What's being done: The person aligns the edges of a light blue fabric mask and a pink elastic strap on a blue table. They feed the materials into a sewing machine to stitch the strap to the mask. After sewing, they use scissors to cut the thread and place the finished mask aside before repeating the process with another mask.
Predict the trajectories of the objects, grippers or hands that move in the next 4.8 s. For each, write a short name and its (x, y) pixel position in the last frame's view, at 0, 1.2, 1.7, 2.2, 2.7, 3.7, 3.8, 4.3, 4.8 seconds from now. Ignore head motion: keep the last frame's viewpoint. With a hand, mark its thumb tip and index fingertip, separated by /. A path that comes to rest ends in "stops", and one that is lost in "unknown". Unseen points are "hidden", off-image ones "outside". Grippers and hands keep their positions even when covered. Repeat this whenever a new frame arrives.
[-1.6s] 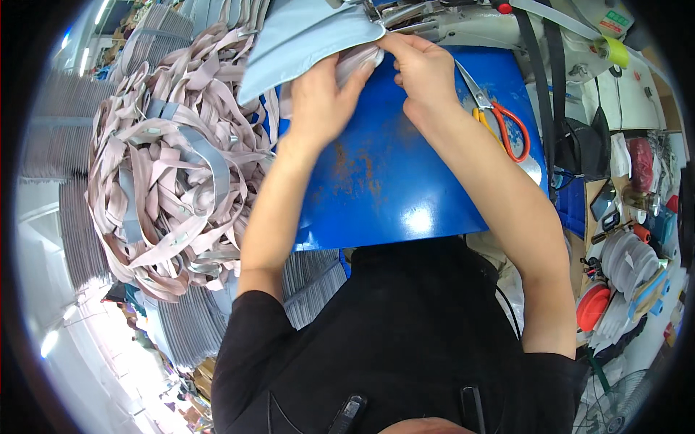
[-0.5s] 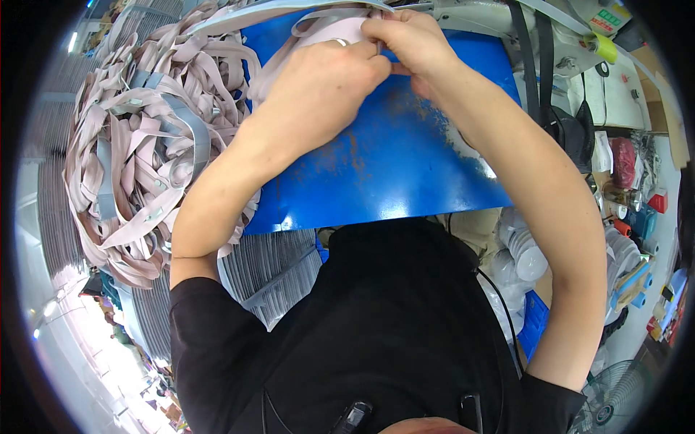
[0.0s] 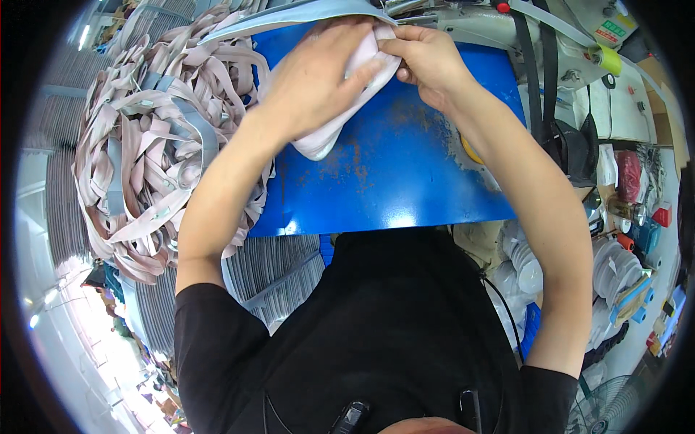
light blue and pink fabric pouch: (309, 49) (313, 67) (332, 80) (352, 74) (331, 62) (300, 71) (298, 67) (303, 69) (317, 87)
left hand: (373, 58)/(371, 33) (337, 56)/(346, 33) (381, 54)/(386, 34) (364, 80)/(377, 50) (382, 98)/(408, 75) (368, 88)/(386, 76) (371, 82)/(390, 66) (306, 33)/(342, 18) (351, 49)/(368, 24)
right hand: (378, 45)/(374, 40) (384, 38)/(381, 28) (384, 43)/(380, 30) (398, 68)/(400, 48) (401, 81)/(392, 78) (374, 41)/(381, 32) (376, 48)/(374, 38) (385, 44)/(381, 32) (386, 35)/(383, 28)

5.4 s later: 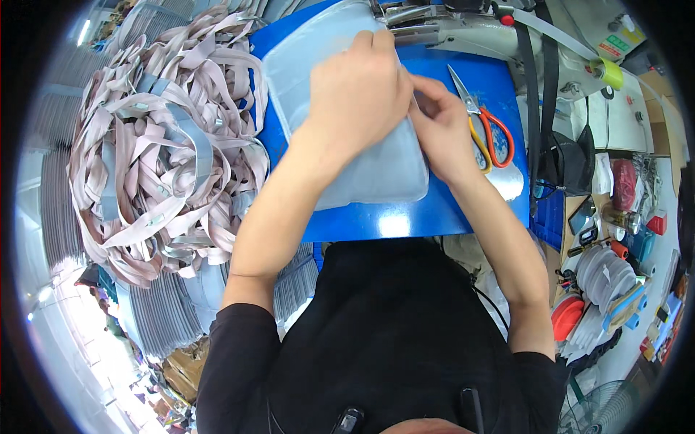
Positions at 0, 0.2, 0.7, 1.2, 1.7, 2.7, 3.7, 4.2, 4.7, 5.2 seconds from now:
light blue and pink fabric pouch: (342, 109) (346, 111) (327, 88) (309, 37) (304, 52) (273, 63) (304, 95) (276, 48) (307, 41) (285, 54)
left hand: (394, 80)/(388, 47) (413, 200)/(424, 150) (398, 137)/(411, 124) (364, 59)/(386, 45) (282, 67)/(343, 34) (334, 61)/(331, 50) (387, 123)/(399, 102) (370, 62)/(388, 52) (312, 63)/(350, 15) (335, 49)/(372, 33)
right hand: (397, 103)/(398, 77) (417, 159)/(412, 131) (406, 122)/(398, 108) (384, 45)/(377, 41) (370, 40)/(377, 35) (381, 39)/(382, 38) (407, 113)/(400, 99) (385, 53)/(374, 48) (376, 41)/(376, 38) (382, 59)/(381, 44)

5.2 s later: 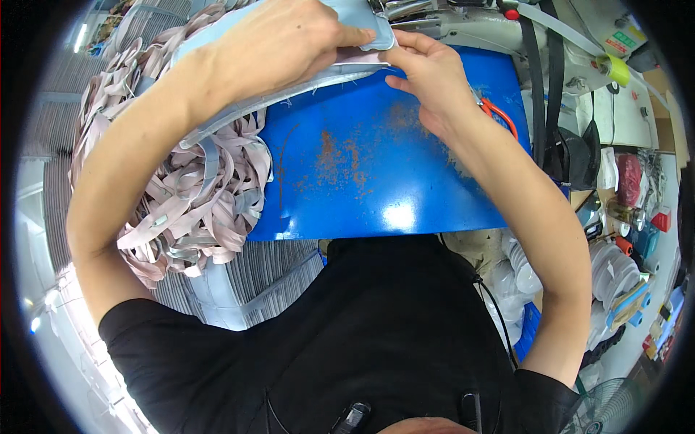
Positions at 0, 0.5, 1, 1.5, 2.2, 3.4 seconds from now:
light blue and pink fabric pouch: (282, 54) (259, 56) (270, 97) (345, 113) (334, 113) (323, 95)
left hand: (334, 48)/(371, 31) (332, 45)/(343, 33) (367, 50)/(375, 28) (394, 55)/(393, 31) (261, 121)/(256, 100) (268, 132)/(257, 106)
right hand: (382, 56)/(382, 41) (377, 39)/(376, 37) (380, 38)/(378, 37) (398, 39)/(392, 35) (404, 68)/(384, 59) (407, 92)/(394, 75)

